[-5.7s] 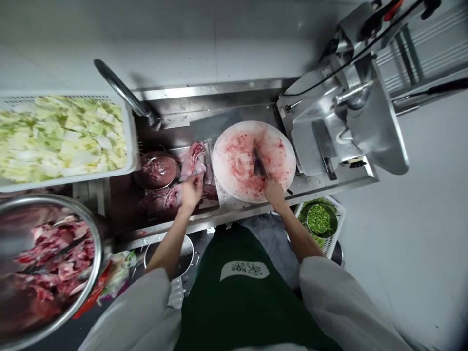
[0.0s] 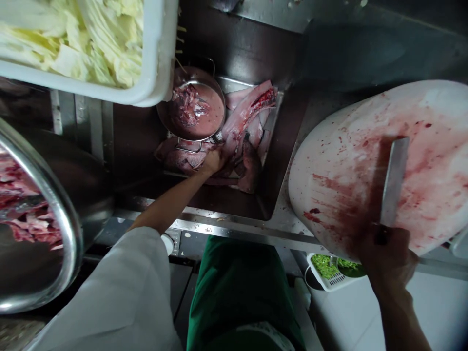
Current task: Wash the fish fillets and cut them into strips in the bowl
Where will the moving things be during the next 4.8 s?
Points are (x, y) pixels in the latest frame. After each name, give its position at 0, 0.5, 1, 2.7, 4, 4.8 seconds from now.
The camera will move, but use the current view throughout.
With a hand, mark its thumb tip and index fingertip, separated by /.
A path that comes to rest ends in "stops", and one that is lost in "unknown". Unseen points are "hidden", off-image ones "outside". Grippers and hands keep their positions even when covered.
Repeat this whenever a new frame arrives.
steel cleaver: (393, 183) (396, 182) (396, 183) (375, 177) (438, 195) (369, 200)
large fish fillet with gray skin: hidden hidden (246, 134) (238, 165) (364, 187) (350, 172)
left hand: (232, 162)/(230, 151) (237, 171)/(240, 166) (241, 156)/(246, 153) (244, 171)/(241, 171) (347, 212)/(351, 214) (330, 205)/(336, 204)
right hand: (370, 225)/(377, 230) (370, 226)/(376, 230) (370, 227)/(376, 231) (360, 223)/(365, 220) (433, 226)/(413, 221) (388, 224)/(379, 222)

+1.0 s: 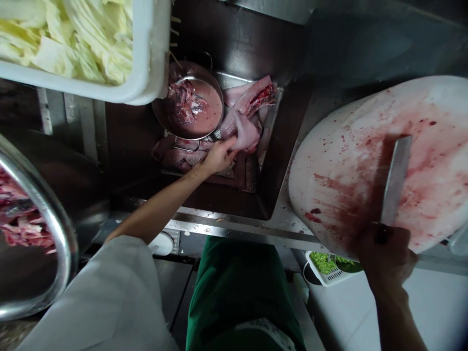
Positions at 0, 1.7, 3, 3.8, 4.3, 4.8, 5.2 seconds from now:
steel cleaver: (396, 182) (375, 176) (438, 195) (369, 199) (463, 207) (436, 222) (452, 218)
large fish fillet with gray skin: (245, 133) (241, 169) (408, 213) (384, 191) (393, 214) (391, 224) (389, 233)
left hand: (240, 155)/(245, 152) (243, 171)/(240, 171) (347, 212)/(351, 214) (330, 204)/(336, 204) (354, 209)/(376, 204) unknown
right hand: (370, 227)/(375, 230) (359, 223)/(364, 219) (432, 226)/(413, 220) (388, 224)/(379, 221) (451, 245)/(429, 240) (424, 250)/(406, 251) (441, 253)/(418, 239)

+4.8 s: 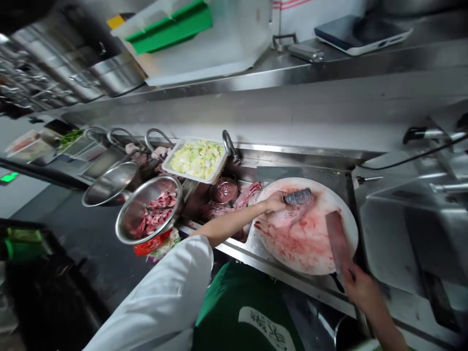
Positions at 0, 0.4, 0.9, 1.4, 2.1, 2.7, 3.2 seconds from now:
steel cleaver: (339, 242) (332, 232) (275, 213) (283, 218) (286, 219) (267, 197) (300, 209)
large fish fillet with gray skin: (281, 222) (279, 224) (271, 225) (271, 222) (275, 220) stops
right hand: (347, 270)/(341, 276) (340, 259)/(334, 256) (290, 240)/(290, 233) (292, 239)/(295, 235) (298, 233)/(299, 232) (290, 216)/(289, 213) (300, 223)/(302, 223)

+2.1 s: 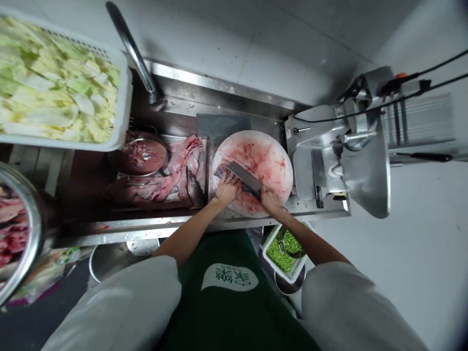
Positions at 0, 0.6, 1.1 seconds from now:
steel cleaver: (245, 176) (220, 157) (257, 164)
right hand: (259, 187)/(257, 185) (249, 173)/(246, 170) (259, 178)/(259, 176)

